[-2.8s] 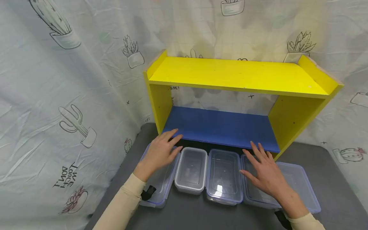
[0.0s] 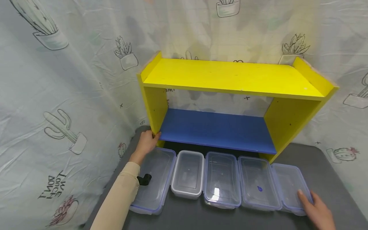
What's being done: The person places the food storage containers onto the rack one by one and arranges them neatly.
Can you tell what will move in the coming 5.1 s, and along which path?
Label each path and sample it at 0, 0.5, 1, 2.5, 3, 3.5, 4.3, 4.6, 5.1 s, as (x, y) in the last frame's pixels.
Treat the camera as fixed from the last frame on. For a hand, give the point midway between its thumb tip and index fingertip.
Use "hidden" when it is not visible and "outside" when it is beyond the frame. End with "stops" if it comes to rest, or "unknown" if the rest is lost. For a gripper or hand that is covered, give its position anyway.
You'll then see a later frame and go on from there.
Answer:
small clear lidded container: (292, 188) (292, 187) (293, 187) (300, 184) (295, 182) (282, 178) (272, 163) (272, 159) (269, 149)
right hand: (308, 193) (311, 193) (312, 194) (326, 198) (319, 197) (307, 192) (295, 177) (294, 172) (289, 160)

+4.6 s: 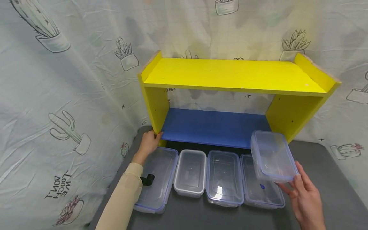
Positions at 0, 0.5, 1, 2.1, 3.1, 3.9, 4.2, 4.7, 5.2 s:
small clear lidded container: (274, 157) (270, 147) (268, 139) (266, 135) (262, 126) stops
right hand: (297, 169) (292, 157) (288, 148) (262, 148) (259, 136) (268, 136) (276, 142) (275, 155) (270, 165)

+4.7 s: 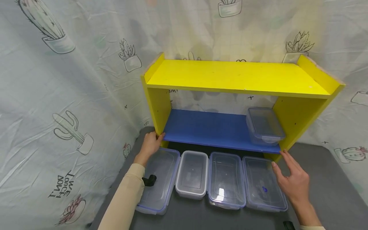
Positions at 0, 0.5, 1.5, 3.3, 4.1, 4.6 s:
right hand: (278, 157) (273, 167) (280, 185) (288, 193) (291, 194) (289, 192)

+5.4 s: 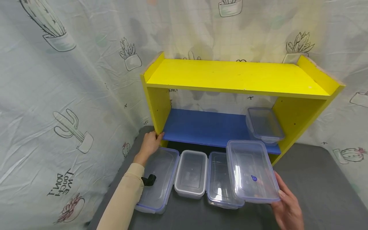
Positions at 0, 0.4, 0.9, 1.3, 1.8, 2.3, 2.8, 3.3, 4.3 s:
clear container with blue lid valve: (252, 171) (243, 163) (238, 155) (235, 147) (234, 140) (234, 138) (233, 137) (234, 132) (232, 123)
right hand: (277, 182) (267, 174) (261, 164) (255, 155) (252, 148) (258, 148) (232, 152) (233, 145) (231, 134)

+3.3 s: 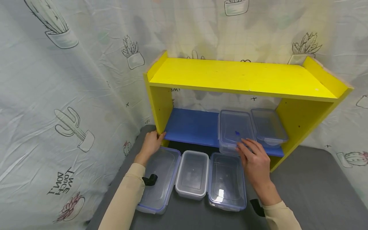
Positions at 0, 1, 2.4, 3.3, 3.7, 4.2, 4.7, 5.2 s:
clear container with blue lid valve: (237, 133) (235, 124) stops
right hand: (236, 147) (234, 136) (244, 166) (242, 175) (244, 180) (241, 187) (243, 187) (244, 189)

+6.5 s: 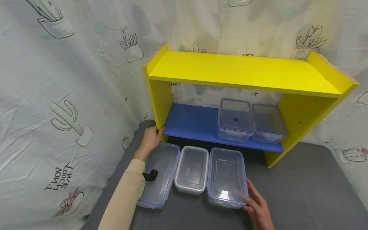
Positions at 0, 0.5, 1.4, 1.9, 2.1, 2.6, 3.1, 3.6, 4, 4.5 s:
clear container with blue-rimmed lid: (227, 178) (227, 176) (216, 174) (206, 166) (204, 160) (196, 151) (197, 144) (197, 136) (197, 131) (198, 130)
right hand: (245, 187) (246, 189) (235, 183) (225, 177) (223, 172) (214, 163) (214, 155) (214, 147) (214, 142) (217, 142)

